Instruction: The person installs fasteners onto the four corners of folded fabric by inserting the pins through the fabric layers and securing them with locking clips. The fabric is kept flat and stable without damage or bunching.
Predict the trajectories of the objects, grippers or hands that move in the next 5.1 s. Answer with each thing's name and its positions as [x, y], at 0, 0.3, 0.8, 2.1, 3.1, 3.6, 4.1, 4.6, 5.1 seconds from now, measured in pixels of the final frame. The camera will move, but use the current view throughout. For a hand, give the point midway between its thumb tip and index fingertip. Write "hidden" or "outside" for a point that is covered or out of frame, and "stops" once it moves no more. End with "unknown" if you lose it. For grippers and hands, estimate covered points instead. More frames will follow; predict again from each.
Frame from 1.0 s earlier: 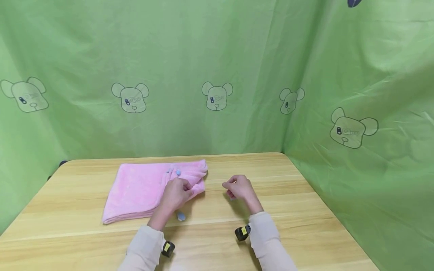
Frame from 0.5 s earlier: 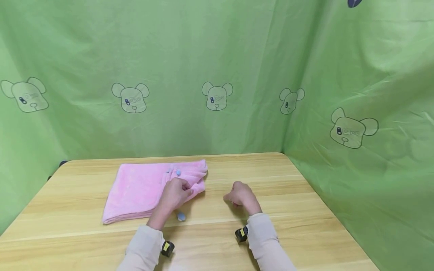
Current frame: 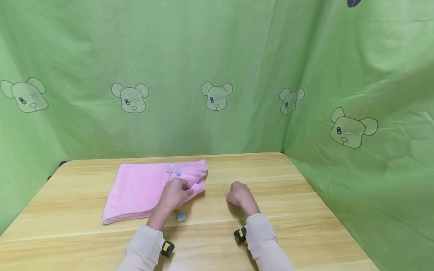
left hand: [203, 190] [203, 190] [204, 191] [205, 193] [204, 193] [205, 196] [205, 196] [201, 200] [195, 211]
right hand: [240, 197] [232, 195] [215, 197] [209, 196] stops

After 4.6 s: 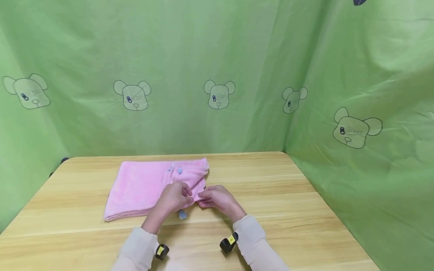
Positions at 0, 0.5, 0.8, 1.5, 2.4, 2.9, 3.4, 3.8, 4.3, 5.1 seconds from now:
round blue fastener cap: [182, 215] [182, 215] [183, 213] [186, 201] [195, 186] [196, 185] [196, 185] [197, 186] [198, 188] [199, 191]
left hand: [203, 198] [196, 210] [197, 216] [200, 203] [208, 186] [208, 185] [208, 185] [209, 187] [208, 185] [208, 190]

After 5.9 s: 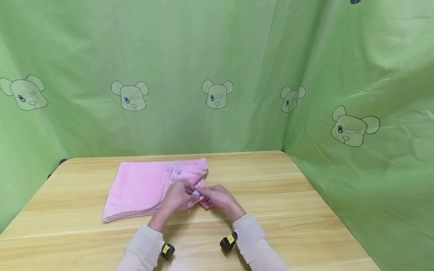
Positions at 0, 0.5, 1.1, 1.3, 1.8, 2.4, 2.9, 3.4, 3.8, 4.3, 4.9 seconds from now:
round blue fastener with backing: [178, 171] [178, 171] [178, 171] [178, 171] [182, 173] [193, 179] [195, 185] [198, 182] [199, 182] [202, 187] [206, 191]
left hand: [208, 194] [206, 194] [185, 174] [182, 175] [182, 179] [193, 187] [198, 187] [204, 184] [203, 183] [207, 181] [214, 190]
right hand: [208, 192] [212, 187] [209, 190] [210, 194] [209, 195] [210, 183] [209, 185] [212, 189] [213, 187] [213, 191] [219, 194]

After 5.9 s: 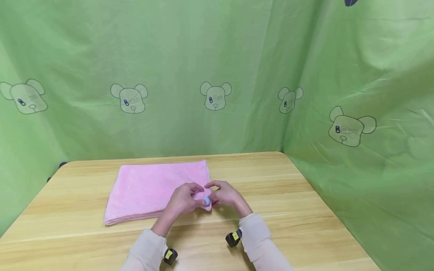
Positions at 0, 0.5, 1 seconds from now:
left hand: [216, 196] [208, 197] [203, 201]

